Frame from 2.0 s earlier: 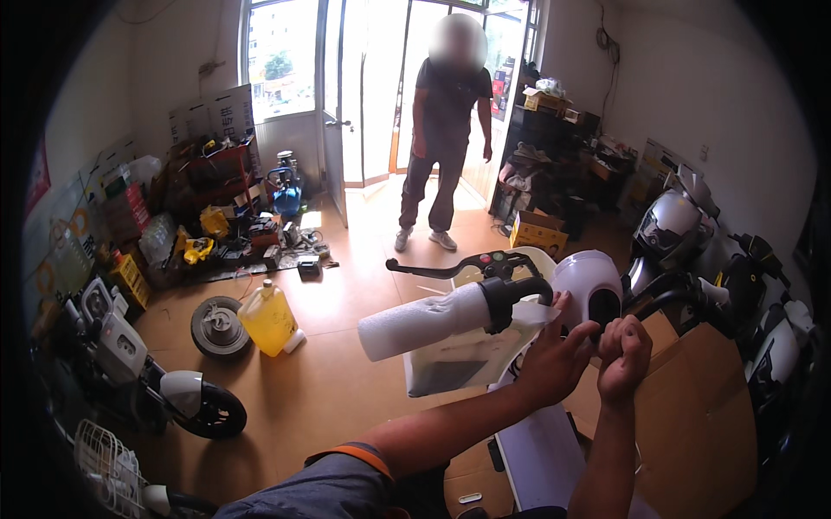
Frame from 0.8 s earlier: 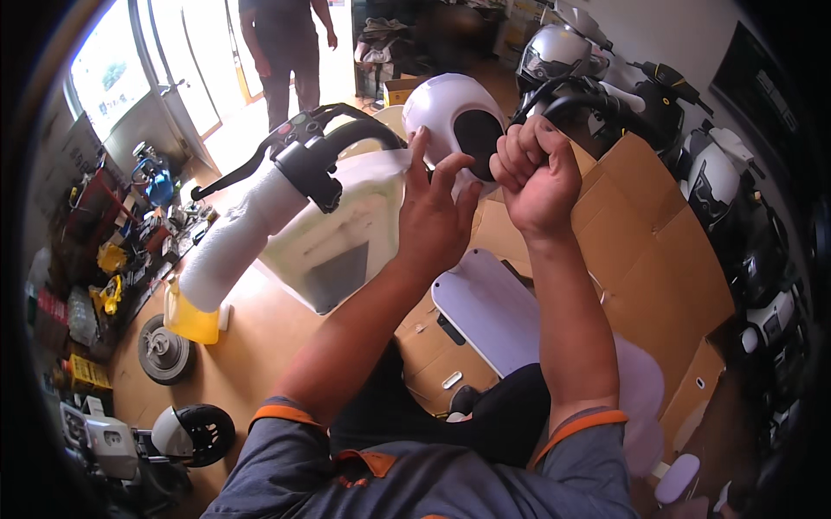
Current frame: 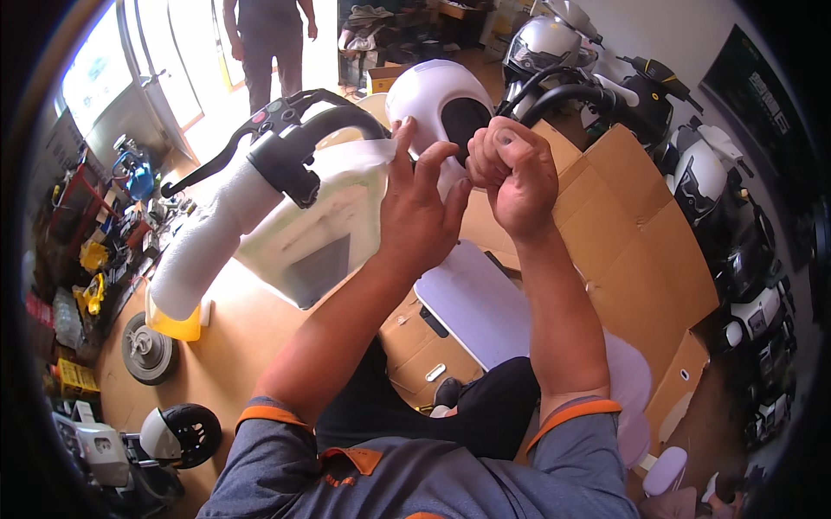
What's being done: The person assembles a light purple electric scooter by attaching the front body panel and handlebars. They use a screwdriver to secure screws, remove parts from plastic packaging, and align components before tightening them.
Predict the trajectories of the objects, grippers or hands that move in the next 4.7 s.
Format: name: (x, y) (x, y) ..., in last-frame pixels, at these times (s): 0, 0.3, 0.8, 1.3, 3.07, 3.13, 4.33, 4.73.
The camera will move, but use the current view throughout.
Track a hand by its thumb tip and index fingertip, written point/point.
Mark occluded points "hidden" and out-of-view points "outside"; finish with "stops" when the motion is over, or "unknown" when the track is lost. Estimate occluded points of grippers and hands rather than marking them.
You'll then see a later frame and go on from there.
light purple scooter's handlebar with headlight unit: (439, 106) (443, 112) (443, 117) (443, 117) (424, 133) (412, 136) (426, 147) (430, 148)
left hand: (462, 184)/(453, 148) (461, 183)/(455, 148) (432, 268)/(427, 226) (291, 292)/(264, 278) (201, 320)/(199, 280) (172, 326)/(167, 273) (419, 451)/(442, 449) (321, 265)/(326, 263)
right hand: (499, 133)/(508, 169) (556, 112)/(555, 153) (469, 290)/(473, 273) (433, 379)/(431, 379) (601, 366)/(612, 349) (600, 365)/(611, 348) (607, 359)/(615, 346) (608, 361)/(617, 347)

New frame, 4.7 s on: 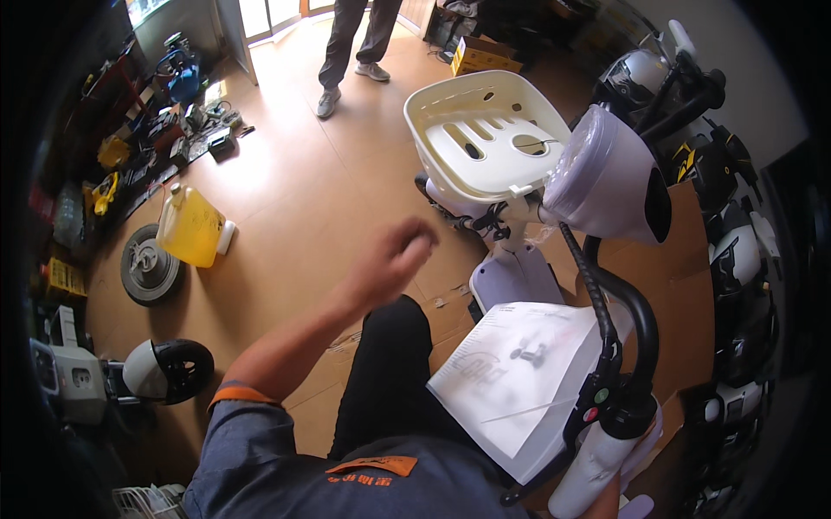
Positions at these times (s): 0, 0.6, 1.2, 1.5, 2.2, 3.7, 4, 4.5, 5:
cream slotted basket lid: (491, 145) (483, 142) (494, 96) (485, 108) (490, 133) stops
small stool with metal ring frame: hidden hidden hidden hidden hidden (363, 398) (329, 363) hidden hidden
left hand: (430, 249)/(434, 248) (539, 150)/(532, 150) (552, 131)/(554, 131) (524, 137)/(524, 134) (315, 360)/(318, 360) (392, 231)/(392, 241) (394, 223)/(388, 225) (382, 246)/(383, 242) (322, 256)/(324, 247)
right hand: (635, 408)/(644, 398) (633, 413)/(644, 403) (631, 411)/(641, 402) (631, 411)/(641, 399) (631, 403)/(642, 390) (344, 435)/(349, 443) (312, 390)/(315, 396) (353, 343)/(360, 337) (371, 460)/(365, 463)

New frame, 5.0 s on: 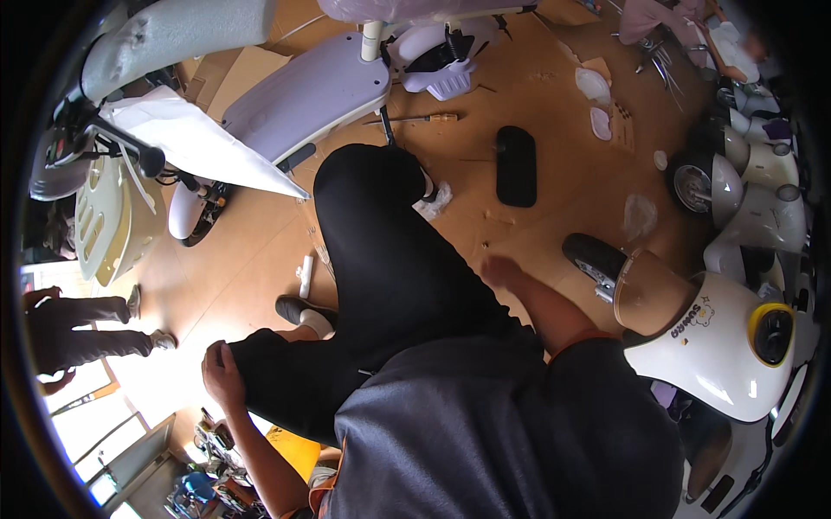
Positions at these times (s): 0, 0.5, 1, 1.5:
left hand: (226, 340)/(224, 337) (225, 320)/(224, 320) (240, 282)/(239, 285) (240, 282)/(240, 286)
right hand: (489, 261)/(495, 267) (476, 263)/(474, 262) (538, 121)/(529, 114) (477, 128)/(467, 119)

